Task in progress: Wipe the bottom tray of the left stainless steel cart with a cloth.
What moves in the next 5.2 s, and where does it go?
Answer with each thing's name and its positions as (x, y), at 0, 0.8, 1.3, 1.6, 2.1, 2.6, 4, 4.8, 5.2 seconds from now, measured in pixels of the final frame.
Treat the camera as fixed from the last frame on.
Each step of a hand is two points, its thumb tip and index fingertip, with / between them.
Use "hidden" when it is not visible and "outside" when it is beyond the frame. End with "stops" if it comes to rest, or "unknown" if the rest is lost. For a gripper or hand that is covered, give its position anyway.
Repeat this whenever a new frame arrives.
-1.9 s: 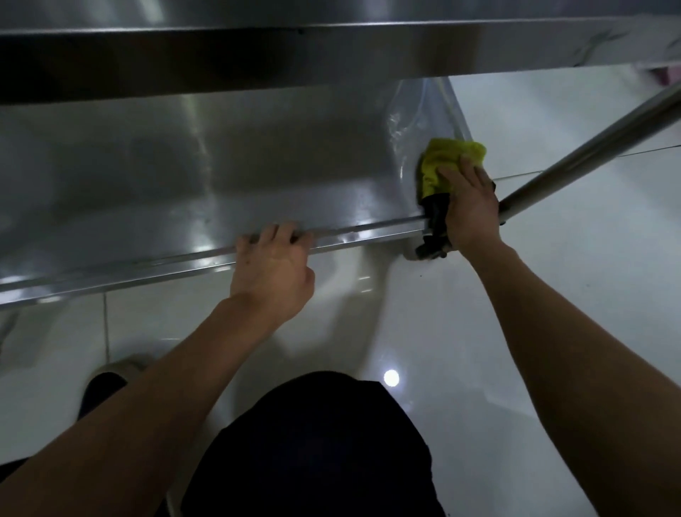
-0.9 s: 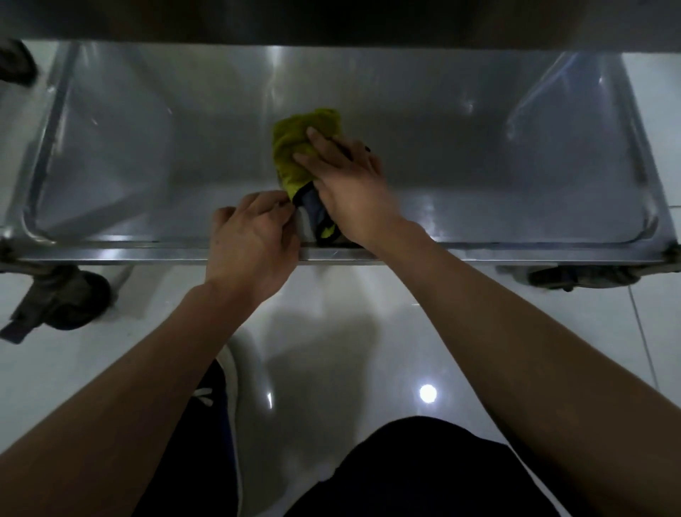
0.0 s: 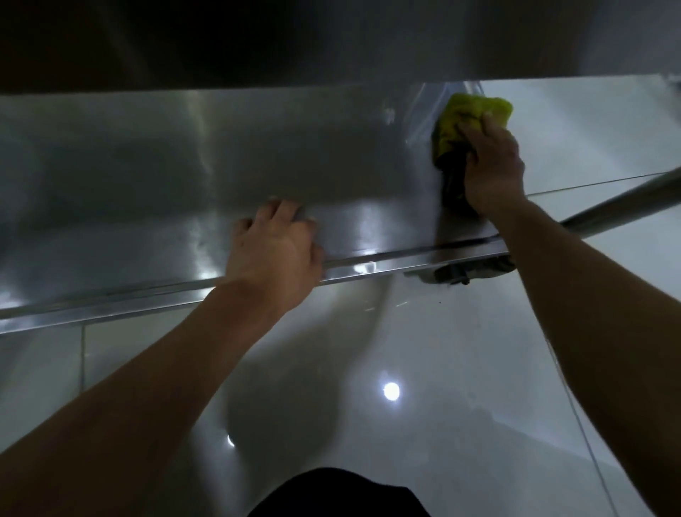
yellow and black cleaning cloth: (466, 136) (359, 216) (360, 237) (466, 272) outside hidden hidden hidden hidden
left hand: (312, 242)/(308, 230) (293, 244)/(309, 221) (317, 232)/(332, 212) (384, 243)/(398, 225) outside/(614, 494) unknown
right hand: (472, 154)/(463, 123) (359, 243)/(352, 211) (364, 279)/(358, 249) (461, 314)/(459, 281) outside unknown

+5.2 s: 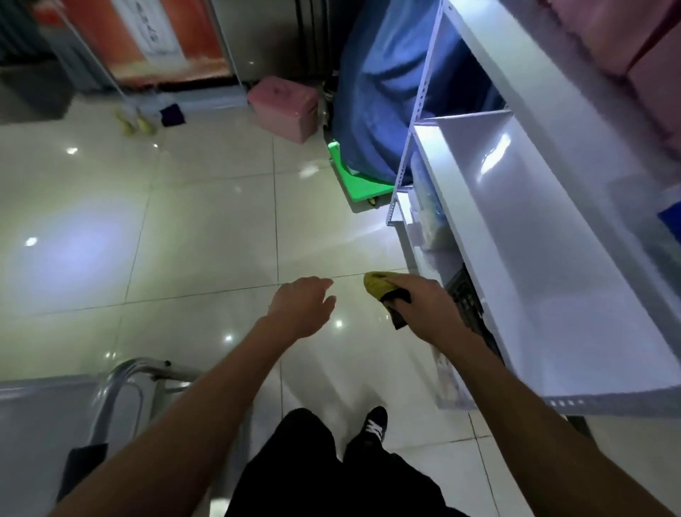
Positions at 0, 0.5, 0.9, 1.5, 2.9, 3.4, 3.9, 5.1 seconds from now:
yellow and black cleaning cloth: (386, 292) (277, 193) (205, 146) (78, 151) (46, 259) (66, 328) (60, 384) (48, 425)
left hand: (333, 294)/(330, 277) (246, 212)/(242, 207) (172, 176)/(169, 176) (61, 189)/(56, 198) (94, 258)/(101, 272) (119, 317)/(120, 329) (104, 374)/(101, 385) (111, 394)/(107, 404)
right hand: (383, 292)/(378, 280) (276, 190)/(270, 187) (208, 148)/(197, 143) (85, 148)/(72, 152) (49, 258)/(39, 269) (63, 324)/(60, 335) (56, 384)/(54, 390) (53, 418)/(40, 435)

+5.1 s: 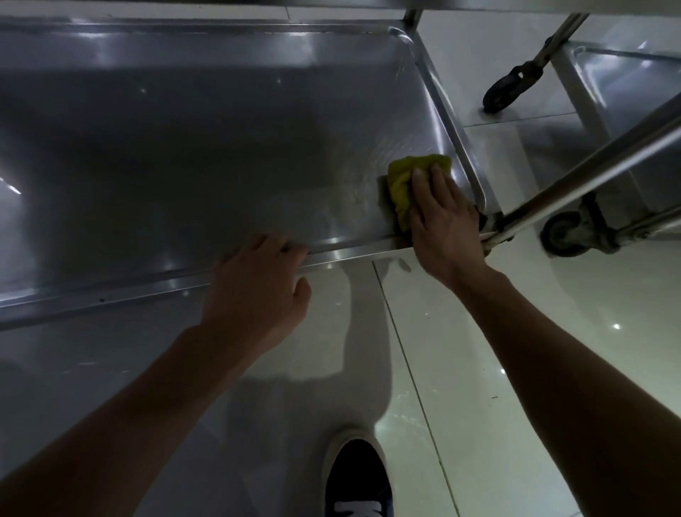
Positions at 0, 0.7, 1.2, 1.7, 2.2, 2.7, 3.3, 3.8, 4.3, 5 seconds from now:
yellow and black cleaning cloth: (418, 190) (222, 225) (315, 202) (447, 171) (337, 146) (215, 168) (421, 124) (437, 176) (382, 199) (268, 223)
left hand: (300, 281)/(300, 255) (192, 316)/(203, 280) (276, 275)/(279, 251) (354, 231)/(347, 234) (265, 217)/(260, 217) (212, 250)/(213, 239) (346, 211)/(340, 218) (349, 219)/(341, 221) (233, 284)/(239, 254) outside
right hand: (417, 205)/(421, 169) (225, 244)/(217, 204) (324, 220)/(320, 187) (448, 181)/(450, 150) (339, 161)/(334, 124) (226, 179)/(215, 147) (429, 139)/(427, 111) (441, 194)/(440, 165) (382, 214)/(384, 185) (266, 251)/(272, 212)

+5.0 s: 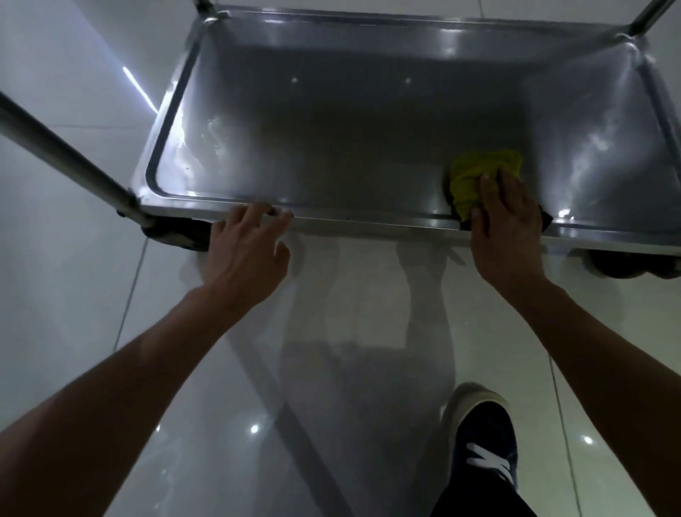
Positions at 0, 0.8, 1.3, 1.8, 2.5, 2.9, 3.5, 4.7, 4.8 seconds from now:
yellow and black cleaning cloth: (485, 185) (470, 193) (415, 193) (388, 192) (184, 177) (240, 167) (476, 169) (174, 127) (184, 127)
left hand: (281, 249)/(286, 212) (311, 267)/(308, 228) (291, 281)/(298, 219) (234, 258)/(239, 226) (184, 266)/(184, 220) (202, 252)/(200, 227) (352, 212)/(347, 205) (206, 202)/(209, 190) (209, 204)/(211, 191)
right hand: (479, 207)/(489, 178) (463, 215)/(468, 185) (420, 226)/(418, 183) (387, 220)/(390, 191) (189, 193)/(179, 174) (246, 187)/(238, 168) (484, 194)/(479, 167) (182, 142)/(170, 127) (193, 141)/(181, 127)

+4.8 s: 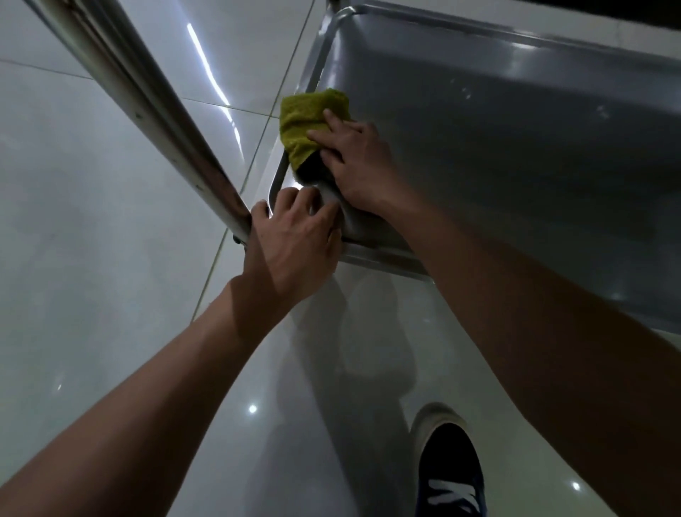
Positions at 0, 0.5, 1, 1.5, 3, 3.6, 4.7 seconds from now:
yellow and black cleaning cloth: (313, 130) (574, 174) (647, 199) (450, 124) (434, 210) outside (541, 172)
left hand: (333, 228)/(329, 210) (496, 244)/(489, 228) (525, 252)/(521, 239) (359, 203)/(357, 174) (389, 282)/(399, 261) (596, 296)/(595, 283) (515, 251)/(507, 239)
right hand: (321, 149)/(307, 128) (579, 197)/(577, 170) (646, 215)/(643, 188) (446, 144)/(437, 121) (448, 238)/(426, 214) outside (542, 197)/(530, 170)

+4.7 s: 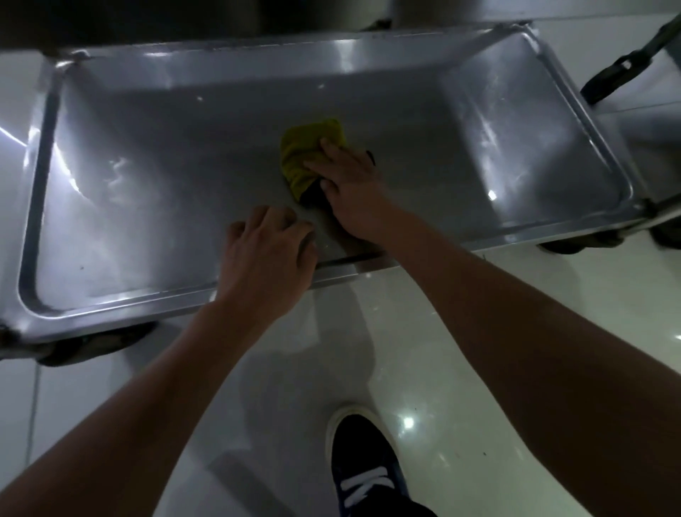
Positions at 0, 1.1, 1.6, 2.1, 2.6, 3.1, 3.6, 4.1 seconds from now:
yellow and black cleaning cloth: (313, 158) (524, 180) outside hidden hidden hidden hidden hidden
left hand: (309, 241)/(304, 231) (419, 266)/(415, 251) outside/(532, 442) unknown
right hand: (323, 180)/(306, 159) (520, 209)/(512, 184) outside unknown

